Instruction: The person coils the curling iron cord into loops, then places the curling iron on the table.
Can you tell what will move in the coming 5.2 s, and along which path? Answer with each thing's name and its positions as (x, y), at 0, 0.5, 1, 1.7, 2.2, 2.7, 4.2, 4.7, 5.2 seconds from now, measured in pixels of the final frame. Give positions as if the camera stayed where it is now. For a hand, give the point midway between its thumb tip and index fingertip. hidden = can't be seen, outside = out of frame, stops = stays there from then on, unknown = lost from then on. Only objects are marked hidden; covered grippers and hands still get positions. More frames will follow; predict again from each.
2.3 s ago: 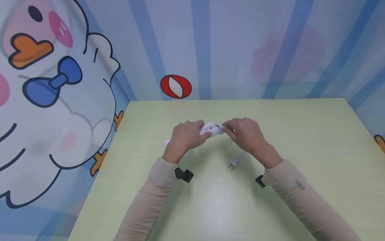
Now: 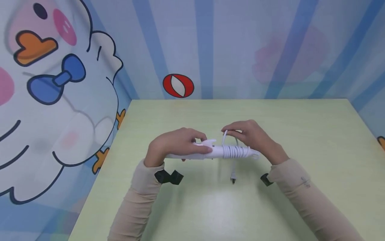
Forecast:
white curling iron with cord: (214, 152) (212, 147) (208, 136) (206, 121) (215, 127) (219, 138) (212, 132) (212, 127) (217, 137)
left hand: (206, 148) (208, 145) (204, 135) (202, 122) (210, 126) (213, 139) (208, 135) (209, 130) (213, 137)

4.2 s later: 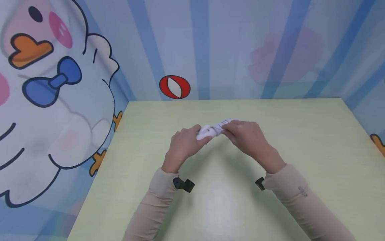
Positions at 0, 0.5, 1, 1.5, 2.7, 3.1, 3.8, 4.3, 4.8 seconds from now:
white curling iron with cord: (209, 132) (208, 127) (213, 137) (214, 150) (217, 161) (217, 159) (216, 159) (216, 158) hidden
left hand: (205, 135) (205, 130) (209, 137) (208, 149) (214, 160) (214, 157) stops
right hand: (220, 131) (216, 138) (218, 140) (219, 149) (224, 152) (224, 150) stops

